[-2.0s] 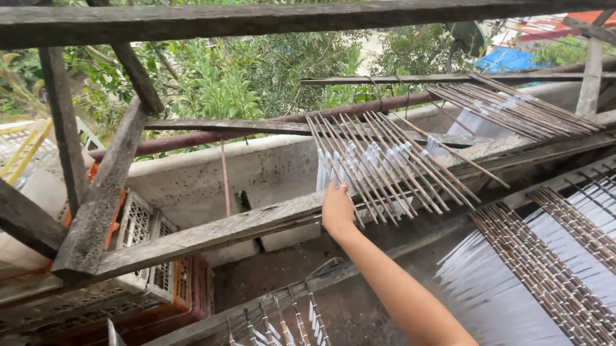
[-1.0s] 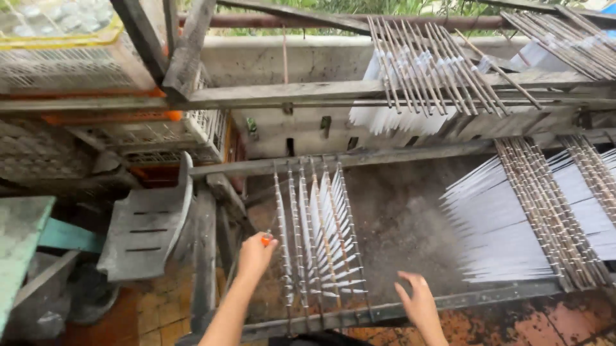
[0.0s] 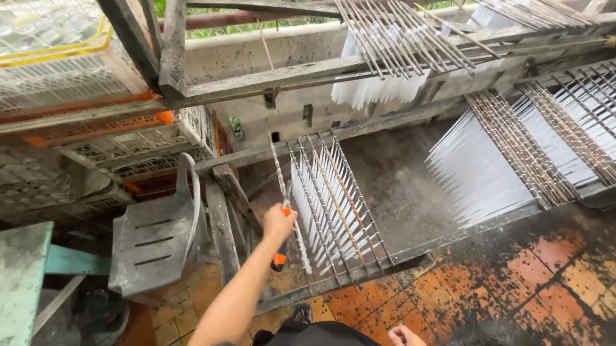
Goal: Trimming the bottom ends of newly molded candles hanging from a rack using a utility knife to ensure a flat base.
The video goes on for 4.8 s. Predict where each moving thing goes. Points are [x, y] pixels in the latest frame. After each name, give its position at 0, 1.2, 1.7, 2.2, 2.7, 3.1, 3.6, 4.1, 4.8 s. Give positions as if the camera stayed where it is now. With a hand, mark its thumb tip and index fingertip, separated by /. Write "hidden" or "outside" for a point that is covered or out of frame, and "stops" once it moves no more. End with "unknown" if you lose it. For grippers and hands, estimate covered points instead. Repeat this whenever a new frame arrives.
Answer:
orange and black utility knife: [283, 229] outside outside outside outside outside hidden hidden hidden
stick with a bunch of white candles: [293, 219] [517, 213] outside outside outside outside hidden hidden hidden
left hand: [293, 212]/[288, 213] outside outside outside outside outside unknown

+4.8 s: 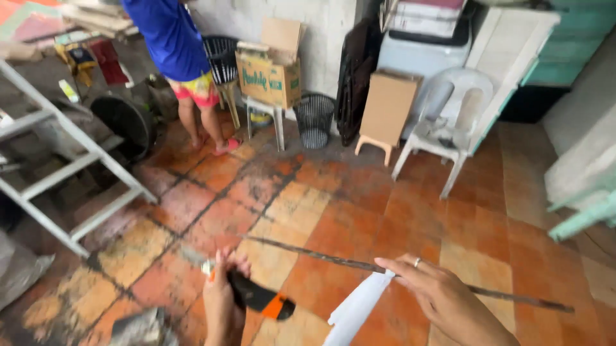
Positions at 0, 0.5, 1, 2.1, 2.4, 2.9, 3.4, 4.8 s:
orange and black utility knife: [241, 288] [282, 146] [298, 94] outside outside outside outside outside
stick with a bunch of white candles: [364, 303] [351, 62] [346, 38] outside outside outside outside outside
right hand: [414, 281]/[378, 261] [366, 37]/[364, 26] [363, 22]/[369, 20] outside outside outside outside outside

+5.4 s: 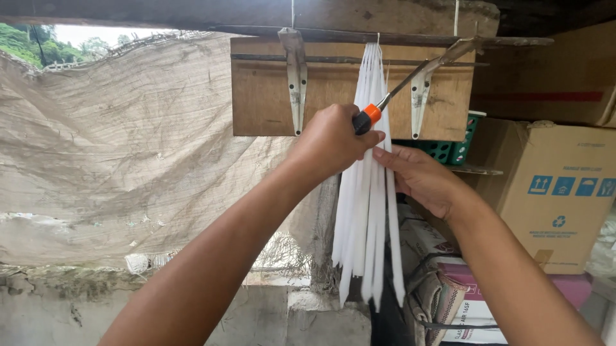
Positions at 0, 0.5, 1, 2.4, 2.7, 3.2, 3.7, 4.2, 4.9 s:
orange and black utility knife: [369, 115] [342, 199] [314, 284] [316, 290] [287, 290] [315, 284] [303, 303] [349, 236] [371, 191]
stick with a bunch of white candles: [369, 178] [370, 177] [369, 180] [368, 168] [368, 168] [359, 177] [361, 169] [367, 173] [367, 165]
left hand: [377, 140]/[362, 130] [366, 221]/[350, 209] [322, 290]/[308, 289] [316, 294]/[314, 294] [292, 292]/[272, 303] [317, 293]/[295, 294] [310, 307]/[303, 312] [355, 258]/[339, 246] [376, 198]/[358, 201]
right hand: [372, 151]/[361, 159] [381, 184]/[361, 192] [373, 226]/[359, 235] [384, 289]/[371, 297] [396, 279]/[388, 276] [369, 230]/[371, 227] [367, 225]/[363, 242] [380, 247]/[368, 255] [358, 267]/[374, 261]

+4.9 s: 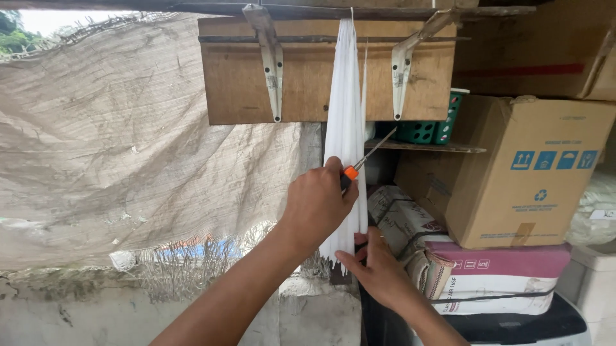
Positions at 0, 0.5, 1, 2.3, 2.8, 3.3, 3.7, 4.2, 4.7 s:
orange and black utility knife: [348, 175] [304, 183] [308, 252] [307, 259] [301, 217] [340, 186] [311, 200] [284, 199] [297, 267]
stick with a bunch of white candles: [344, 149] [336, 168] [347, 165] [339, 144] [339, 144] [339, 144] [337, 142] [325, 169] [339, 161]
left hand: [353, 183]/[335, 186] [325, 203]/[304, 193] [321, 257]/[299, 265] [305, 262]/[305, 268] [313, 227]/[303, 222] [350, 188]/[333, 189] [326, 209]/[313, 195] [305, 213]/[299, 216] [303, 270]/[288, 273]
right hand: [339, 251]/[356, 244] [333, 254]/[327, 249] [344, 192]/[330, 195] unknown

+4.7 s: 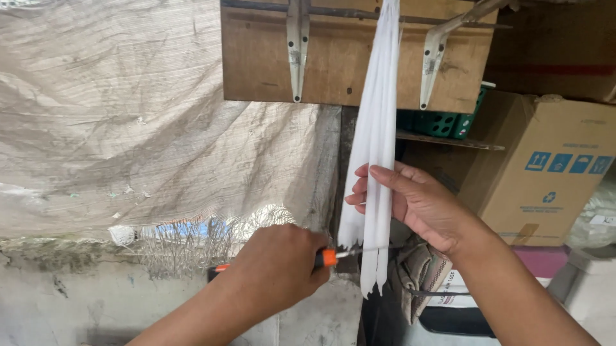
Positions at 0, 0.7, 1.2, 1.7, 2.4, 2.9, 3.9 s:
orange and black utility knife: [320, 259] [295, 254] [310, 249] [310, 235] [353, 188] [307, 191] [294, 253]
stick with a bunch of white candles: [376, 149] [377, 150] [379, 141] [375, 126] [381, 132] [357, 158] [380, 153]
left hand: [326, 262]/[309, 264] [288, 251]/[298, 253] [317, 250]/[311, 250] [320, 239]/[302, 247] [372, 198]/[351, 195] [334, 206]/[311, 191] [286, 247]/[298, 255]
right hand: [373, 168]/[359, 175] [378, 243]/[351, 242] [370, 271]/[360, 287] outside/[328, 319] [345, 244]/[368, 221] [333, 269]/[330, 269] [372, 192]/[357, 204]

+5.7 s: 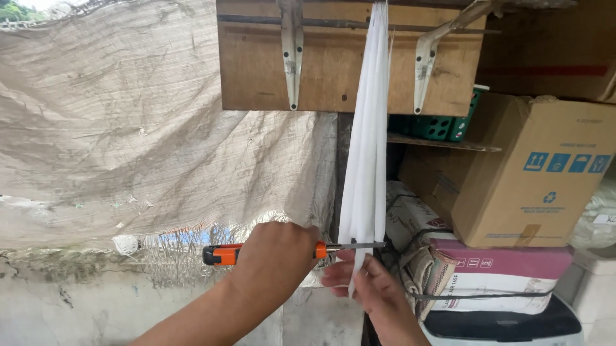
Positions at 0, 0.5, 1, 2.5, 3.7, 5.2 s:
orange and black utility knife: [296, 252] [292, 239] [280, 241] [344, 178] [311, 174] [301, 260]
stick with a bunch of white candles: [368, 130] [366, 130] [366, 130] [366, 130] [356, 147] [372, 150]
white candle stub: [357, 269] [355, 285] hidden hidden hidden hidden
left hand: [296, 250]/[298, 252] [308, 245]/[300, 246] [291, 245]/[270, 256] [360, 194]/[341, 191] [333, 191]/[313, 179] [315, 261]/[306, 259]
right hand: [355, 273]/[338, 257] [356, 292]/[341, 304] [362, 335]/[353, 299] [373, 252]/[376, 243] [344, 211]/[318, 218] [355, 194]/[343, 205]

